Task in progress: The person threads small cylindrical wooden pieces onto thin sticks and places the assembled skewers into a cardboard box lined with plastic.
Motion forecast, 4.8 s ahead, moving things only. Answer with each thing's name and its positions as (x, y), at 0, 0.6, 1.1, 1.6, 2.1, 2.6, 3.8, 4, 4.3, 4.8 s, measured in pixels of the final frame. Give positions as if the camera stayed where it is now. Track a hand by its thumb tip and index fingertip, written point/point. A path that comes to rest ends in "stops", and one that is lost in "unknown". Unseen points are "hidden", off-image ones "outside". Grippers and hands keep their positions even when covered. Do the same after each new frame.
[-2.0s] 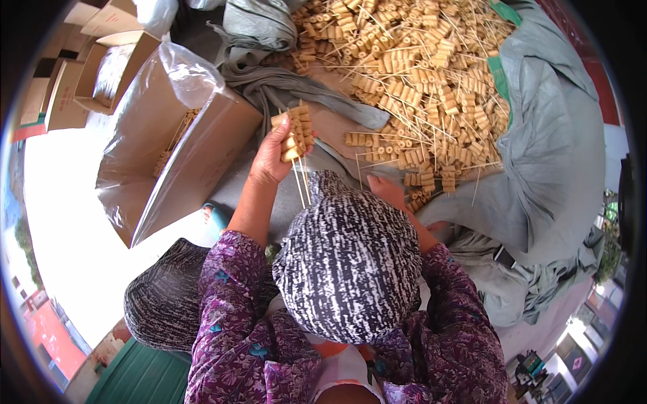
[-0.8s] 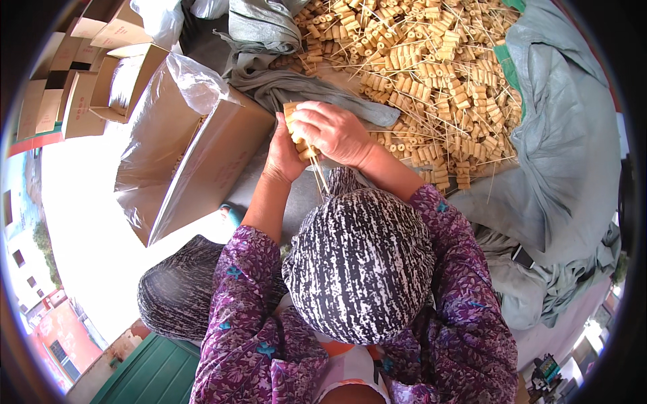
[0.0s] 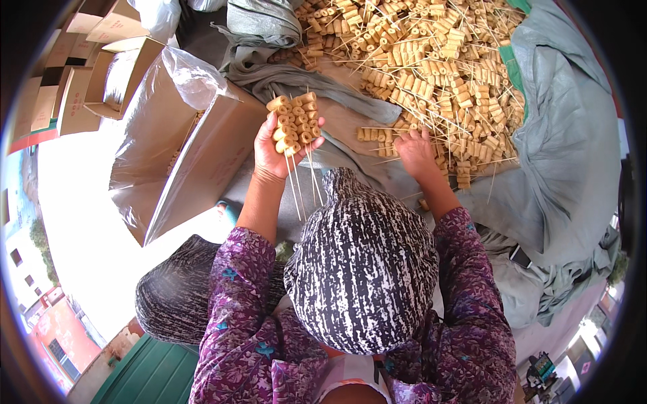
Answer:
bundle of wooden-piece skewers: (294, 125) (303, 116) (325, 122) (315, 78) (99, 170) (175, 138) (195, 148) stops
plastic-lined cardboard box: (184, 144) (184, 144) (184, 144) (184, 144) (188, 138) (197, 150) stops
left hand: (270, 110)/(305, 100) (291, 110)/(303, 98) (333, 121)/(307, 97) (338, 103)/(275, 43) (92, 184)/(107, 130) (189, 142)/(185, 114) (197, 155)/(188, 132) (195, 155)/(188, 132) (198, 155)/(189, 135) (215, 153)/(190, 135)
right hand: (402, 146)/(400, 143) (324, 93)/(314, 90) (334, 97)/(320, 98) (327, 58)/(294, 58) (213, 69)/(210, 42) (233, 82)/(208, 57) stops

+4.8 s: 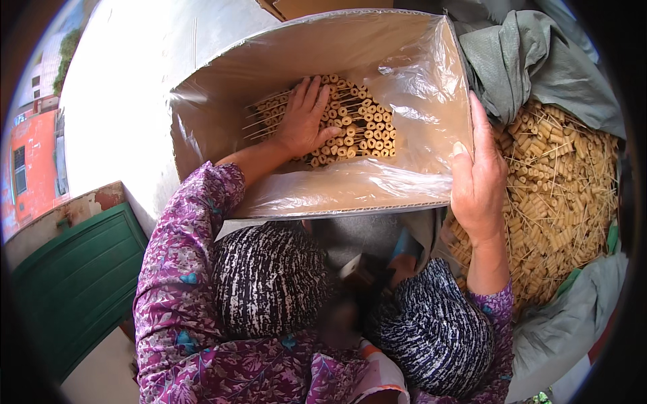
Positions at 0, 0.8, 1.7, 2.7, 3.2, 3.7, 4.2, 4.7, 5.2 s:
left hand: (338, 128)/(326, 86) (322, 94)/(333, 82) (332, 93)/(335, 89) (294, 95)/(290, 92) (306, 96)/(303, 94) (317, 108)/(316, 91) (306, 97)/(304, 94) (301, 120)/(296, 112) (306, 116)/(303, 108)
right hand: (470, 151)/(472, 96) (473, 150)/(476, 98) (468, 140)/(475, 94) (473, 145)/(474, 100) (479, 141)/(478, 99) stops

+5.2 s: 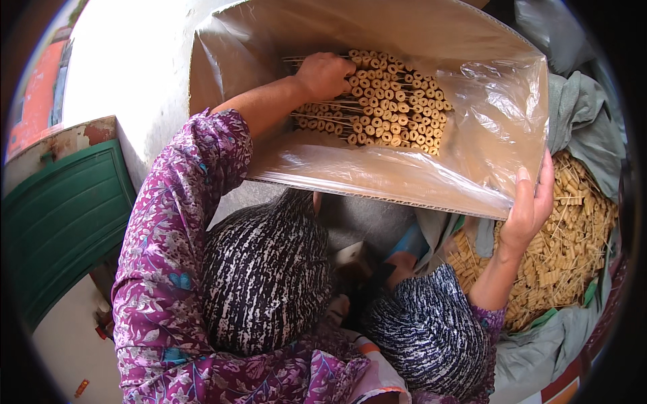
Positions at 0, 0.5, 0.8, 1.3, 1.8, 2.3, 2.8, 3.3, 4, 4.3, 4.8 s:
plastic-lined cardboard box: (372, 103) (374, 103) (374, 106) (382, 106) (391, 103) (399, 95) (418, 121) stops
left hand: (347, 86)/(346, 77) (339, 81)/(342, 77) (351, 77)/(349, 76) (374, 101)/(378, 67) (373, 113)/(378, 68) (369, 115)/(374, 71) (372, 64)/(384, 42) (507, 267)/(531, 278) (434, 241)/(449, 226) (444, 250)/(455, 232) (459, 259)/(460, 240)
right hand: (526, 170)/(537, 139) (530, 169)/(538, 137) (528, 170)/(536, 136) (525, 174)/(532, 139) (523, 166)/(532, 135) (526, 153)/(533, 127) (434, 256)/(441, 246) (446, 288)/(453, 286) (473, 269)/(477, 272) (450, 274)/(451, 274) (441, 298)/(446, 289)

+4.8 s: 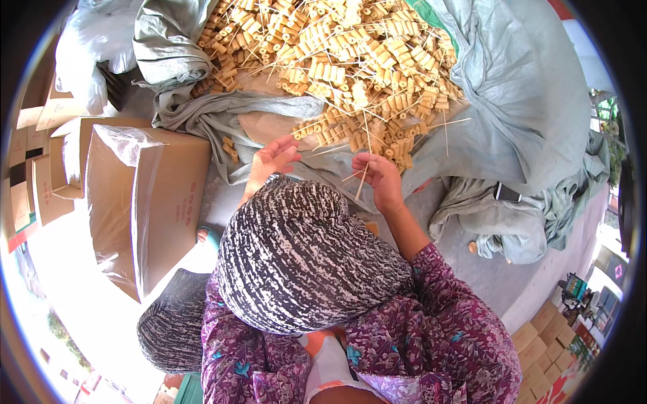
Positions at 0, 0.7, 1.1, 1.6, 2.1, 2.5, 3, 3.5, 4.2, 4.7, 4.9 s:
bundle of wooden-piece skewers: (361, 101) (314, 123) (288, 132) (243, 120) (268, 116) (251, 131) (251, 136) (249, 138) (244, 140) stops
left hand: (294, 147)/(292, 138) (296, 134)/(298, 118) (277, 134)/(281, 119) (245, 124)/(241, 109) (254, 126)/(259, 105) (237, 122)/(245, 113) (235, 129)/(245, 115) (235, 130)/(246, 118) (223, 132)/(240, 121) stops
right hand: (370, 163)/(361, 155) (338, 171)/(327, 157) (319, 178)/(308, 164) (304, 172)/(298, 149) (296, 171)/(292, 158) (301, 174)/(288, 167) (280, 156)/(282, 152) (282, 159)/(278, 149) (348, 115)/(356, 110) (332, 129)/(336, 134) (344, 156)/(343, 158)

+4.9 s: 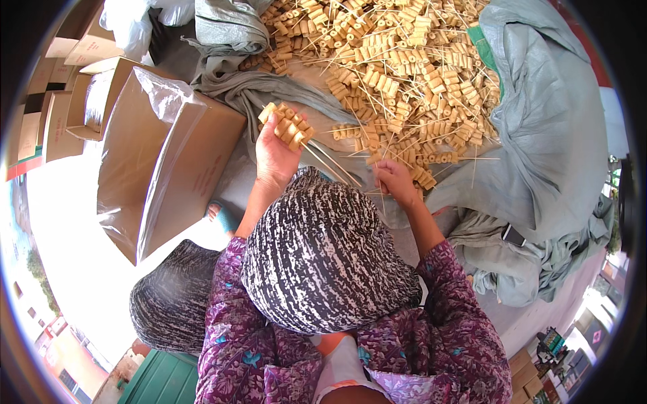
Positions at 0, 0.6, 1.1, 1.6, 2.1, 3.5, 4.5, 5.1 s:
bundle of wooden-piece skewers: (287, 127) (291, 132) (293, 132) (291, 131) (292, 133) (269, 132) (262, 132) (260, 129)
left hand: (269, 113)/(288, 109) (257, 115)/(302, 104) (275, 118)/(293, 110) (285, 114)/(288, 108) (275, 117)/(285, 111) (230, 127)/(263, 111) (251, 126)/(260, 115) (250, 124)/(261, 113)
right hand: (375, 166)/(373, 167) (335, 164)/(324, 163) (321, 165)/(314, 164) (308, 149)/(316, 158) (302, 150)/(316, 154) (314, 166)/(314, 165) (357, 97)/(357, 86) (351, 101)/(356, 97)

